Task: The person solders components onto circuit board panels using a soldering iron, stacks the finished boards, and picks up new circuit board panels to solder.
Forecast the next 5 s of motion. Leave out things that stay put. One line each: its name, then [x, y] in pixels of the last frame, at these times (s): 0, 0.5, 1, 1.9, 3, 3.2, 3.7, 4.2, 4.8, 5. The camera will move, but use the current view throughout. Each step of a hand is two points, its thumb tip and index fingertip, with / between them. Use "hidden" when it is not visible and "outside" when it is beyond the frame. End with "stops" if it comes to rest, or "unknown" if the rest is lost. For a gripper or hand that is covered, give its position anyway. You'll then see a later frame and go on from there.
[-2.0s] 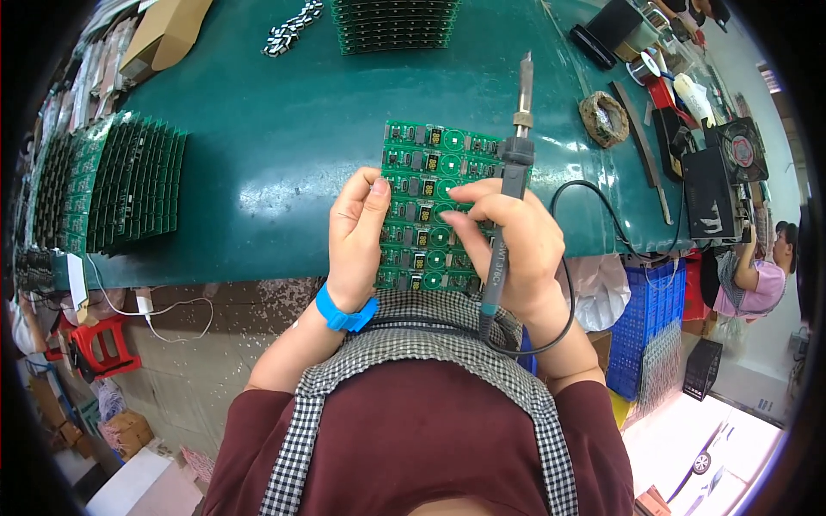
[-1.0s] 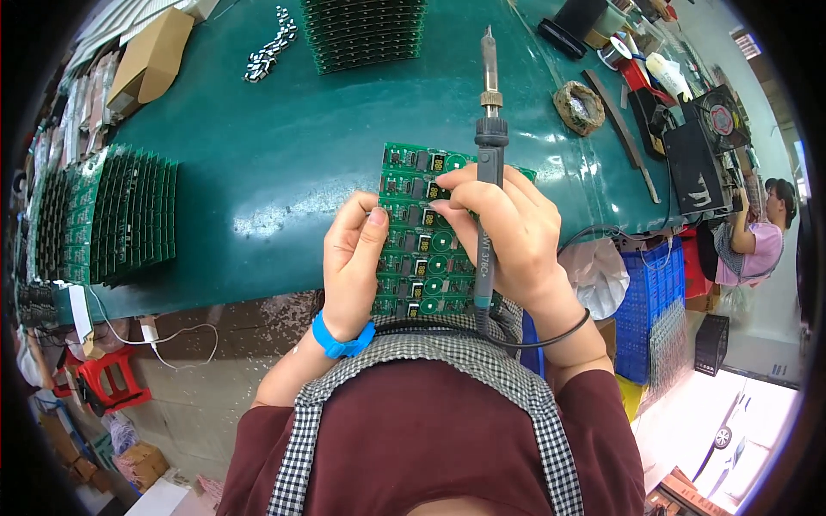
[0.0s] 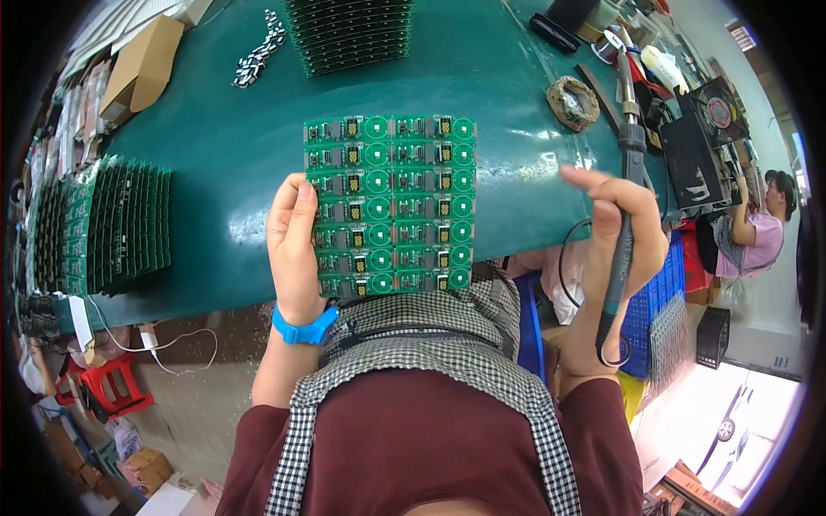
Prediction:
green circuit board panel: [391, 206] [401, 215] [407, 221] [387, 194] [396, 213] [409, 210] [414, 196] [406, 198] [424, 193] [442, 187]
soldering iron: [630, 187] [537, 163] [528, 165] [572, 166] [528, 213] [535, 205] [533, 191] [523, 194] [508, 141] [458, 130]
left hand: [302, 186]/[322, 180] [315, 185]/[334, 195] [324, 192]/[341, 196] [302, 172]/[321, 167] [318, 183]/[336, 195] [331, 181]/[341, 213] [347, 226]/[340, 205] [343, 226]/[331, 206] [322, 188]/[319, 194] [334, 173]/[328, 178]
right hand: [569, 190]/[587, 185] [482, 186]/[494, 167] [476, 187]/[494, 170] [515, 174]/[534, 160] [483, 226]/[484, 219] [493, 218]/[498, 212] [498, 202]/[501, 198] [486, 206]/[492, 201] [466, 166]/[489, 156] [435, 157]/[449, 148]

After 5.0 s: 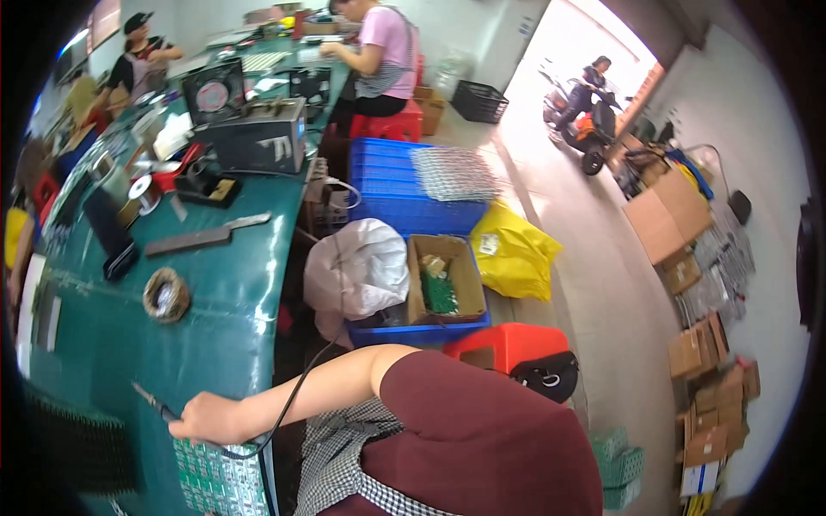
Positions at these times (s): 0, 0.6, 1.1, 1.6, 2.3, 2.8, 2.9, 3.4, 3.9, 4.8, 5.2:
soldering iron: [174, 419] [202, 440] [203, 302] [186, 391] [202, 422] [203, 428] [206, 431] [211, 421] [206, 423] [214, 421] [215, 425]
left hand: [206, 514]/[211, 515] [249, 495]/[243, 489] unknown
right hand: [195, 444]/[187, 433] [241, 489]/[224, 484] [202, 342]/[199, 324] [189, 391]/[188, 382] [205, 424]/[192, 419] [209, 431]/[195, 427] [210, 431]/[197, 426] [212, 422]/[204, 415] [209, 426]/[197, 419] [213, 420]/[206, 416] [216, 424]/[205, 419]

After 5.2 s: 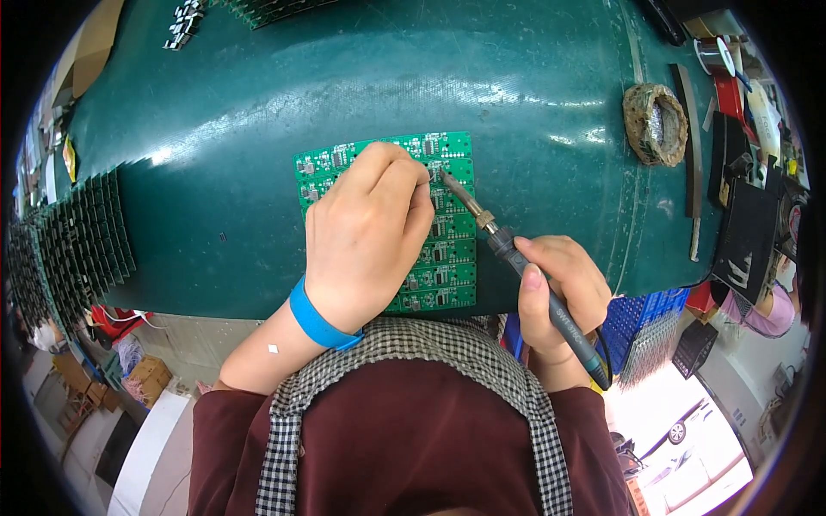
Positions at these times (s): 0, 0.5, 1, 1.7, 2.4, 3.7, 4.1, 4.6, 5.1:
soldering iron: [520, 264] [528, 284] [516, 290] [516, 316] [516, 335] [510, 337] [511, 346] [504, 354] [506, 352]
thin solder wire: [431, 172] [421, 193] [432, 198] [433, 224] [425, 248] [432, 249] [430, 269] [439, 267] [430, 270]
left hand: [418, 189]/[417, 183] [410, 203]/[414, 190] [418, 214]/[417, 204] [417, 238]/[419, 233] [415, 255]/[416, 250] [414, 260]/[418, 255] [417, 273]/[421, 270] [422, 268]/[426, 267] [415, 278]/[416, 276]
right hand: [521, 262]/[527, 242] [528, 283]/[533, 266] [518, 288]/[520, 270] [520, 313]/[520, 294] [523, 332]/[522, 314] [513, 332]/[515, 318] [517, 345]/[517, 329] [509, 350]/[510, 336] [509, 348]/[512, 332]

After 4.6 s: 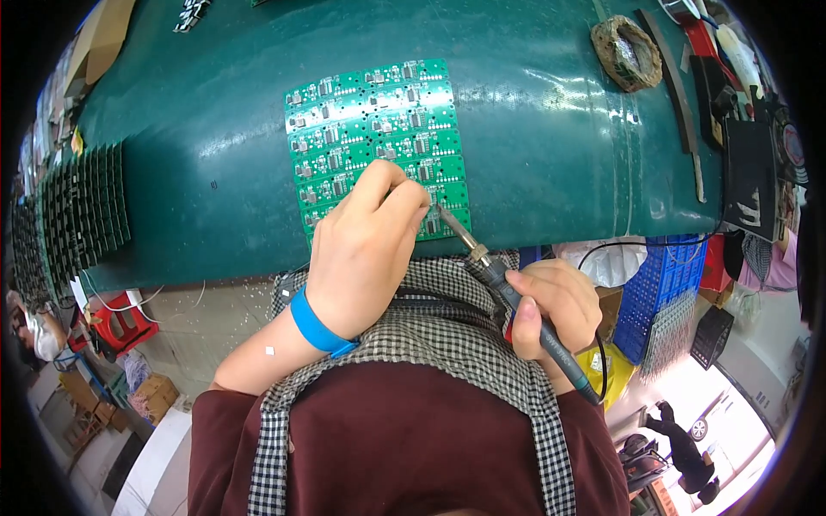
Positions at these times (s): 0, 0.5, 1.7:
soldering iron: [514, 297] [516, 296] [528, 314]
thin solder wire: [431, 205] [421, 207] [385, 241]
left hand: [413, 209]/[416, 202] [406, 219]/[406, 212] [378, 243]/[379, 236]
right hand: [519, 292]/[517, 274] [518, 291]/[518, 269] [536, 322]/[535, 300]

